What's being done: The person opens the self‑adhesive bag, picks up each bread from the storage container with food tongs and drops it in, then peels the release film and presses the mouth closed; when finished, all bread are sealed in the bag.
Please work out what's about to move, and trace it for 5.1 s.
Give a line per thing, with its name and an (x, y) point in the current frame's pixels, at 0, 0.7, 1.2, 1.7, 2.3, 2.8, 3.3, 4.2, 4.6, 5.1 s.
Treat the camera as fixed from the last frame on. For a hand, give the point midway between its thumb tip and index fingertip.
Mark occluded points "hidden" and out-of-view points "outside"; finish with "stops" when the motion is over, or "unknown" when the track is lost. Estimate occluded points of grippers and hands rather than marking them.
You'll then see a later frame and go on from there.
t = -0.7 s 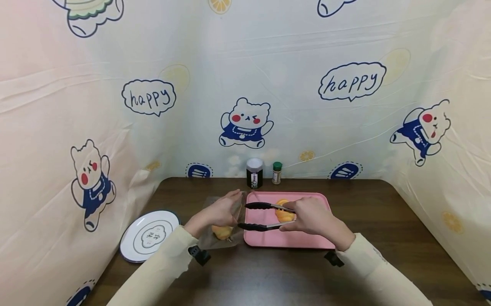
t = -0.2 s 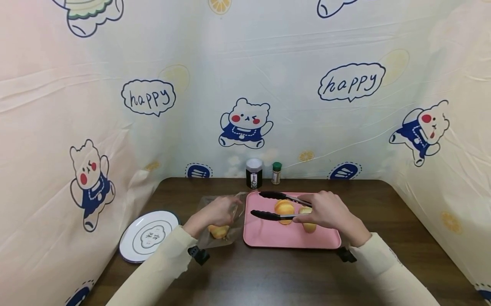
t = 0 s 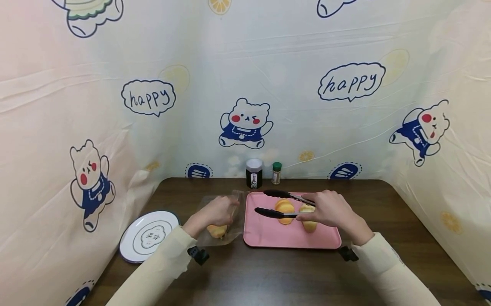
black-tipped metal tongs: (295, 207) (309, 209) (313, 211) (314, 211) (308, 207) (301, 204) (291, 208) (280, 211) (275, 213) (272, 214)
orange-striped croissant: (285, 211) (285, 211) (285, 211) (285, 210) (276, 206) (262, 202) (254, 209) (250, 214) stops
right hand: (293, 208) (306, 211) (310, 213) (310, 214) (307, 210) (296, 206) (292, 210) (281, 215) (276, 217) (275, 221)

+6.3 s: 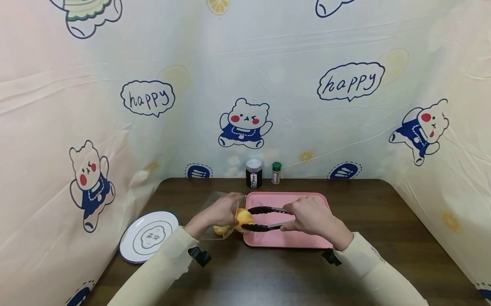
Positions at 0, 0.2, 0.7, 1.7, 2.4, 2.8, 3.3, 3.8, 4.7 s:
black-tipped metal tongs: (276, 218) (274, 217) (270, 216) (273, 218) (268, 215) (266, 216) (265, 215) (265, 215) (280, 209)
orange-striped croissant: (244, 219) (243, 216) (242, 211) (242, 213) (240, 210) (236, 210) (228, 204) (226, 203) (234, 212)
left hand: (234, 210) (234, 210) (239, 211) (237, 208) (239, 211) (242, 211) (244, 212) (244, 212) (231, 204)
right hand: (279, 226) (277, 224) (272, 223) (274, 225) (270, 222) (267, 221) (265, 220) (263, 220) (280, 215)

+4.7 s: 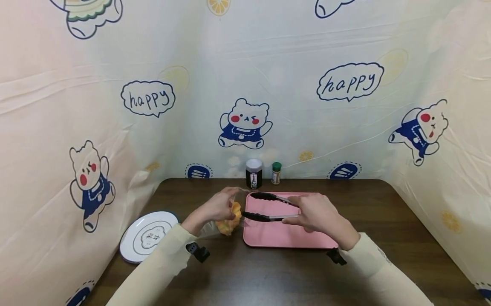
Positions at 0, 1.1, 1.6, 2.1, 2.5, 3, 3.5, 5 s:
black-tipped metal tongs: (280, 209) (331, 209) (324, 212) (333, 220) (338, 228) (335, 225) (328, 222) (292, 219)
long pale bread roll: (308, 208) (308, 208) (306, 216) (306, 216) (306, 215) (300, 212) (286, 209) (251, 213)
right hand: (280, 215) (332, 220) (325, 222) (334, 227) (339, 235) (335, 231) (326, 226) (291, 224)

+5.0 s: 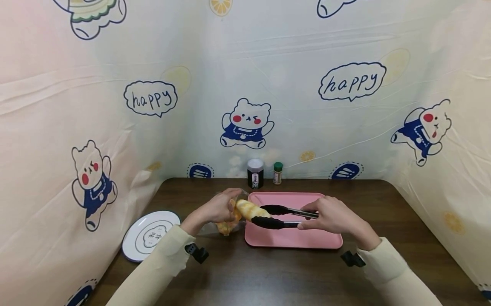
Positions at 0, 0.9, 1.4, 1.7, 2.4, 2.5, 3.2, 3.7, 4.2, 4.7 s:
black-tipped metal tongs: (293, 218) (282, 216) (280, 215) (278, 215) (278, 213) (278, 212) (279, 208) (279, 206) (276, 210) (276, 210)
orange-striped croissant: (233, 210) hidden hidden hidden hidden hidden hidden (239, 219) hidden hidden
right hand: (293, 224) (283, 222) (280, 220) (278, 219) (279, 219) (280, 218) (280, 209) (278, 210) (277, 216) (277, 215)

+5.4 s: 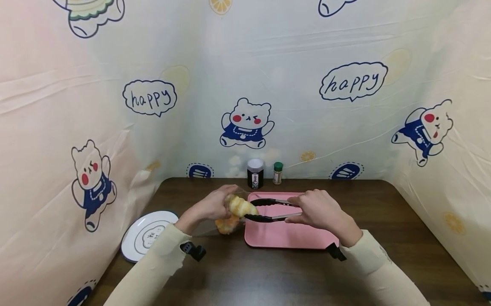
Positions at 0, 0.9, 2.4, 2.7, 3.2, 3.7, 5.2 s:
black-tipped metal tongs: (281, 211) (280, 207) (273, 207) (272, 207) (281, 205) (298, 202) (363, 214)
right hand: (282, 216) (280, 211) (273, 210) (272, 211) (278, 207) (298, 205) (358, 220)

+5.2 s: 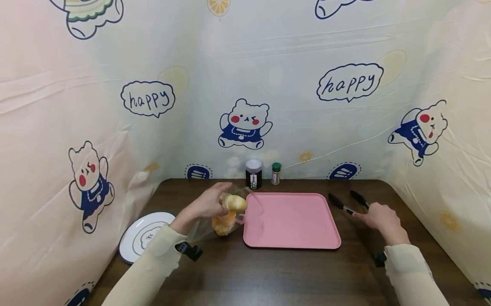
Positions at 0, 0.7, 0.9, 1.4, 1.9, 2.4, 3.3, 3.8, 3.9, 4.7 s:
black-tipped metal tongs: (361, 213) (360, 221) (360, 220) (361, 225) stops
clear plastic bag: (223, 214) (223, 212) (225, 209) (235, 197) (238, 197) (241, 197) (247, 198) (247, 199) (247, 199) (262, 203)
orange-striped croissant: (226, 218) (224, 215) (226, 212) (237, 200) (241, 199) (245, 202) (247, 205) (247, 206) (247, 206) (263, 202)
long pale bread roll: (234, 203) (231, 198) (231, 196) (238, 183) (243, 182) (246, 183) (253, 185) stops
small golden bread: (222, 229) (222, 226) (226, 223) (239, 210) (242, 210) (246, 213) (251, 215) (249, 216) (249, 216) (274, 217)
left hand: (223, 198) (217, 192) (216, 189) (224, 178) (229, 176) (232, 177) (241, 179) (242, 180) (242, 180) (240, 175)
right hand: (356, 219) (355, 229) (356, 226) (332, 205) (283, 210) (252, 209) (246, 201) (246, 200) (246, 201) (267, 185)

